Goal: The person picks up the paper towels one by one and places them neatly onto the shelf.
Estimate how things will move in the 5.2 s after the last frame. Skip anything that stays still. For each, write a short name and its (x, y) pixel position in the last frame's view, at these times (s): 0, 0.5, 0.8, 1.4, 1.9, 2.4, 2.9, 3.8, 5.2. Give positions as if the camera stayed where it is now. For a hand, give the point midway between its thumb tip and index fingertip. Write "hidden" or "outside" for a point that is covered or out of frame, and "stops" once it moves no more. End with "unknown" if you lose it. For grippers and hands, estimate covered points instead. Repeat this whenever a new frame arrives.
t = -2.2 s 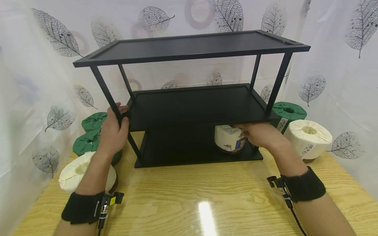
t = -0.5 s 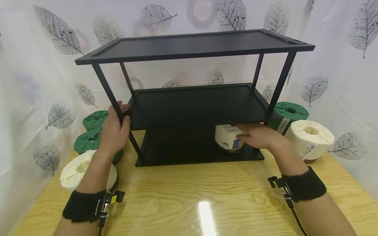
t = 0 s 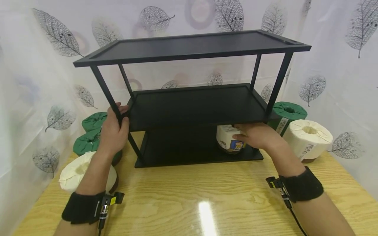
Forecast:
white wrapped paper roll: (308, 140) (308, 140) (308, 140) (308, 140) (305, 142) (301, 141) (301, 143) (301, 137) (210, 162)
right hand: (232, 130) (234, 131) (243, 132) (300, 125) (299, 131) (293, 132) (299, 128) (297, 116) (206, 152)

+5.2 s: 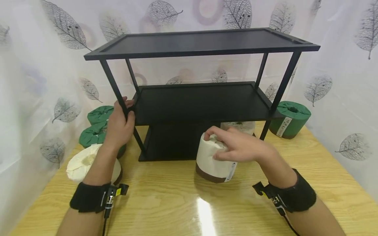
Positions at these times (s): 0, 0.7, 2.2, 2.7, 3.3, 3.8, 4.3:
white wrapped paper roll: (216, 159) (204, 143) (198, 137) (199, 137) stops
right hand: (210, 149) (194, 137) (199, 129) (200, 133) (197, 128) (206, 127) (205, 130)

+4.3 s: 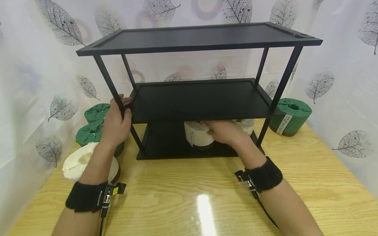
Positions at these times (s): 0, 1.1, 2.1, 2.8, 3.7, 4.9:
right hand: (203, 128) (212, 119) (205, 128) (209, 122) (201, 121) (206, 125)

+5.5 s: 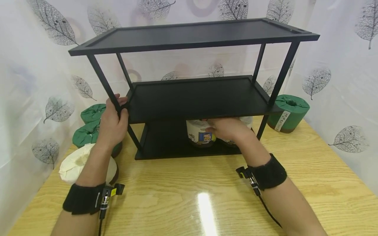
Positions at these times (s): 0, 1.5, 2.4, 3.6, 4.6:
white wrapped paper roll: (86, 165) (86, 165) (86, 165) (109, 176) (149, 154)
left hand: (120, 101) (121, 101) (94, 115) (122, 158) (150, 149)
right hand: (203, 126) (270, 75) (267, 77) stops

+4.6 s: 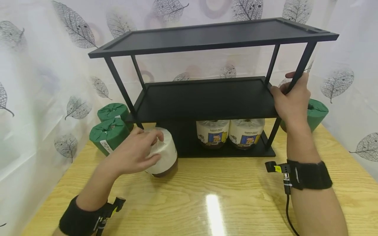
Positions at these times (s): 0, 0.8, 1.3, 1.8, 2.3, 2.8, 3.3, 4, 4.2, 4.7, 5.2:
white wrapped paper roll: (159, 153) (172, 144) (172, 143) (173, 140) (175, 136) stops
left hand: (160, 148) (174, 148) (176, 141) (179, 138) (183, 128) (182, 125) (178, 126) (175, 127) (175, 127) (179, 127) (176, 126)

